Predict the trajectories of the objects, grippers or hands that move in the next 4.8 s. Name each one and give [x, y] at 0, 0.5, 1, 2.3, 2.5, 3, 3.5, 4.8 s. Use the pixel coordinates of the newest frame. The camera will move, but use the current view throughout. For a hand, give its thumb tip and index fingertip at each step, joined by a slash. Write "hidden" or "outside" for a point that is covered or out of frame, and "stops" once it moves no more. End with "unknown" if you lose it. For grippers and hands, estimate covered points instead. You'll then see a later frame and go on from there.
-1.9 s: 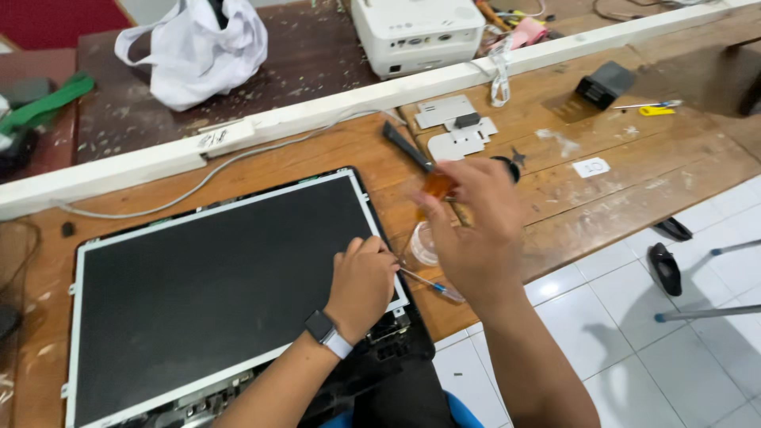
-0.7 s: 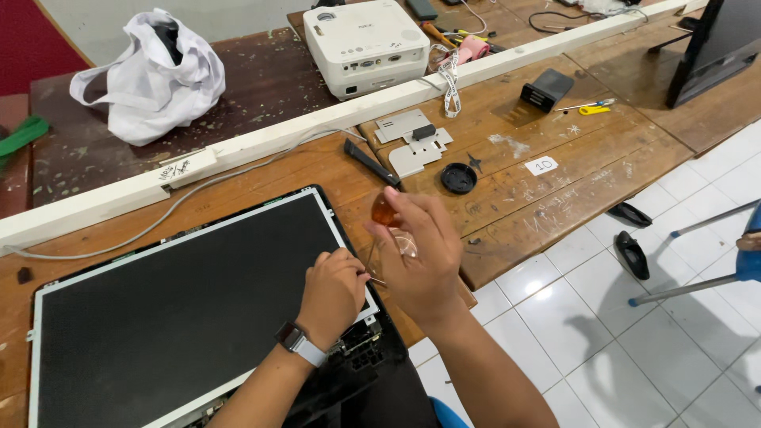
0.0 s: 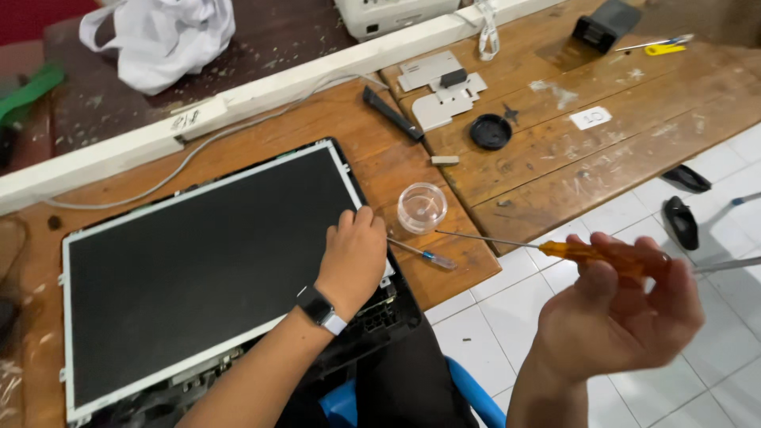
orange-handled screwdriver: [564, 251] [545, 242] [548, 230] [374, 114] [372, 112] [371, 115] [372, 114] [327, 84]
left hand: [370, 237]/[376, 243] [383, 223]/[383, 233] [412, 194]/[416, 199] [342, 183]/[327, 157] [343, 183]/[326, 158] [343, 183]/[326, 157] [342, 182]/[326, 157] [348, 91]/[338, 88]
right hand: [601, 263]/[679, 270] [589, 246]/[655, 255] [600, 235]/[666, 244] [403, 96]/[412, 71] [401, 93]/[411, 69] [398, 91]/[408, 69] [398, 87]/[412, 66] [324, 63]/[315, 45]

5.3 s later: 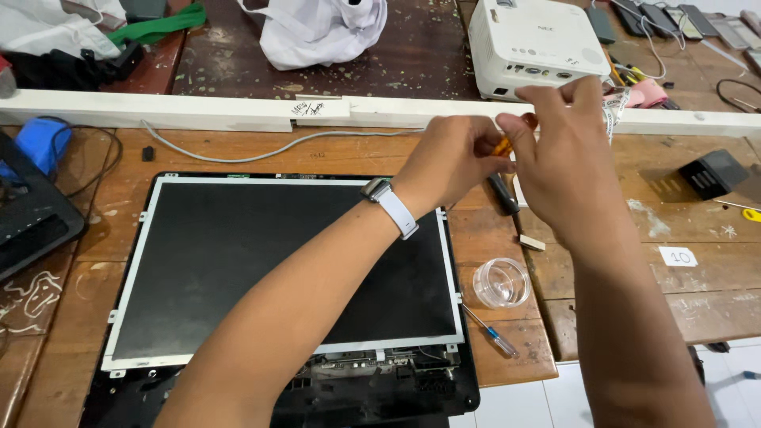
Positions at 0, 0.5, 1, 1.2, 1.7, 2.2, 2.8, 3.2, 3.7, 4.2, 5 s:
orange-handled screwdriver: [503, 146] [494, 158] [510, 136] [493, 159] [504, 137] [499, 176] [484, 151] hidden hidden hidden [499, 146]
left hand: [509, 161]/[487, 155] [504, 157]/[492, 160] [481, 162]/[490, 172] [511, 167]/[491, 176] [481, 162]/[483, 174] [456, 216]/[444, 208] [441, 210]/[435, 215] [441, 209]/[434, 205] [446, 207]/[437, 202] [458, 207]/[457, 193] [445, 210]/[439, 203]
right hand: [506, 119]/[510, 94] [506, 119]/[508, 68] [496, 132]/[503, 65] [503, 120]/[493, 75] [501, 138]/[499, 95] [516, 127]/[512, 104] [478, 138]/[483, 111] [480, 136]/[495, 110] [511, 140]/[518, 144] [467, 141]/[468, 100] [484, 134]/[505, 116]

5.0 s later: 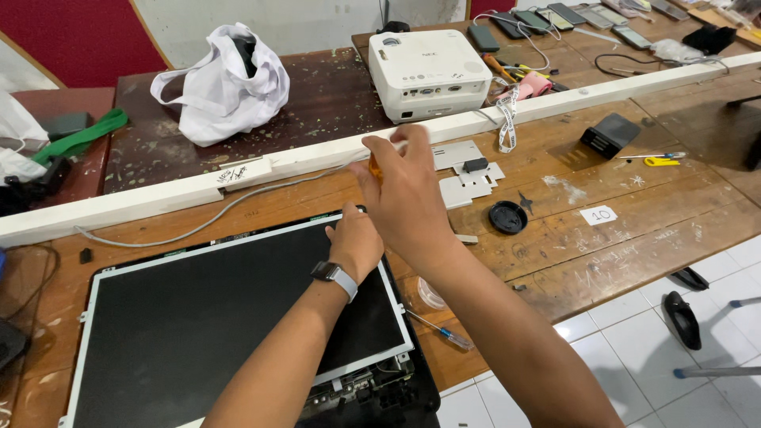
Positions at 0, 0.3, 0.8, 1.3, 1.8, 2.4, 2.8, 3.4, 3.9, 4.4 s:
orange-handled screwdriver: [375, 170] [376, 182] [379, 191] [382, 201] [386, 212] [386, 201] [441, 284] [528, 416] [541, 405] outside
left hand: [376, 234]/[371, 228] [392, 224]/[379, 213] [382, 232]/[369, 226] [376, 233]/[373, 231] [374, 238]/[377, 236] [371, 236]/[379, 228] [373, 233]/[378, 228] [367, 233]/[365, 245] [428, 266]/[426, 269] [381, 297]/[370, 261]
right hand: [357, 164]/[371, 145] [365, 178]/[366, 143] [358, 171]/[379, 163] [385, 171]/[372, 153] [396, 167]/[376, 145] [397, 162]/[387, 143] unknown

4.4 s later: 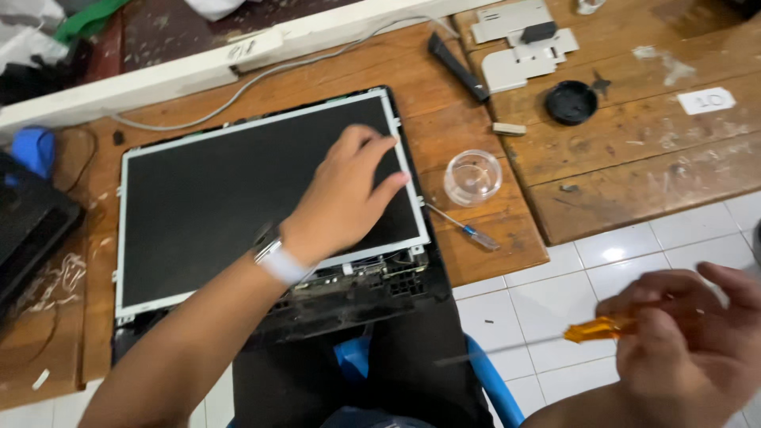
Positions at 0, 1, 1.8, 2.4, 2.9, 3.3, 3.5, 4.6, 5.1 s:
orange-handled screwdriver: [579, 332] hidden hidden [10, 288] [4, 288] [3, 292] outside outside outside
opened monitor with exposed LCD panel: [274, 220] [314, 210] [277, 232] [294, 217] stops
left hand: [405, 181]/[396, 142] [268, 342]/[279, 355] [178, 348]/[198, 330] [110, 359]/[126, 334] [127, 313]/[139, 291] [129, 317]/[138, 294] [125, 314]/[128, 285] [49, 285]/[57, 298] outside
right hand: [653, 309]/[704, 276] [479, 242]/[479, 231] [442, 239]/[430, 222] outside outside outside outside outside outside

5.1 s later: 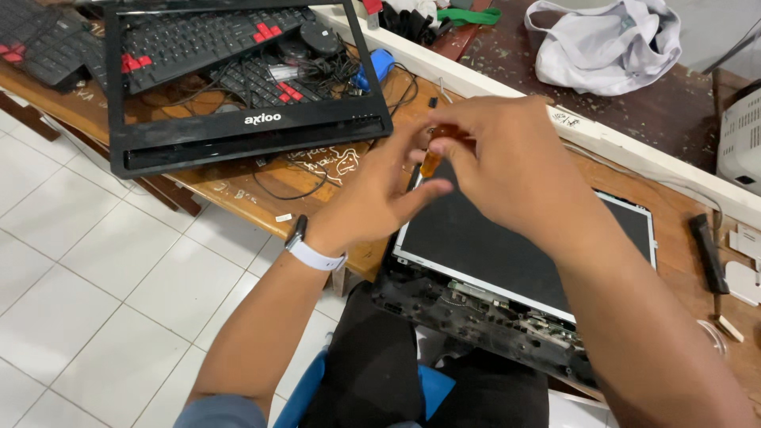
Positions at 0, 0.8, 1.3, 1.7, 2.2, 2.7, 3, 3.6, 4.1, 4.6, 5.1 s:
orange-handled screwdriver: [430, 162] [428, 140] [427, 143] hidden hidden hidden hidden hidden [447, 135] [476, 146] [701, 393]
left hand: [442, 177]/[439, 143] [435, 176]/[438, 152] [434, 178]/[428, 165] [430, 176]/[438, 147] [416, 184]/[433, 162] [401, 184]/[408, 174] [422, 184]/[426, 176] [383, 236]/[386, 227] [395, 224]/[396, 214] [391, 217]/[392, 221] [496, 254]/[496, 259]
right hand: [441, 145]/[428, 133] [426, 141]/[413, 110] [408, 154]/[419, 129] [422, 148]/[406, 130] [428, 151]/[409, 87] [414, 143]/[399, 108] [427, 172]/[407, 112] [423, 125]/[417, 129] [417, 129]/[436, 101] [469, 153]/[478, 116] outside

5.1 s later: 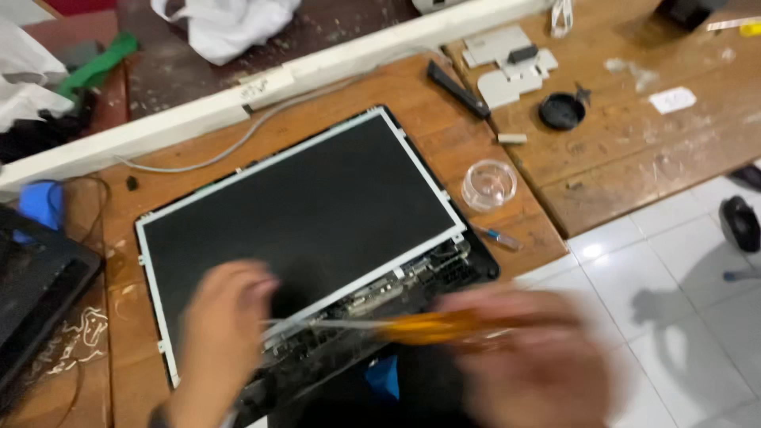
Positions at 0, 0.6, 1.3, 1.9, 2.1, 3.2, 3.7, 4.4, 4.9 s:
orange-handled screwdriver: [404, 328] [683, 326] [426, 263] [122, 189] [118, 187] [86, 186] [58, 209] [46, 221] [25, 232]
left hand: [261, 288]/[273, 285] [478, 176]/[477, 168] [100, 273]/[109, 266] [129, 268]/[136, 251] [131, 268]/[137, 251] [125, 265]/[137, 252] [135, 264]/[142, 253] [138, 263]/[149, 255] [146, 256]/[155, 241]
right hand: [464, 355]/[498, 345] outside unknown

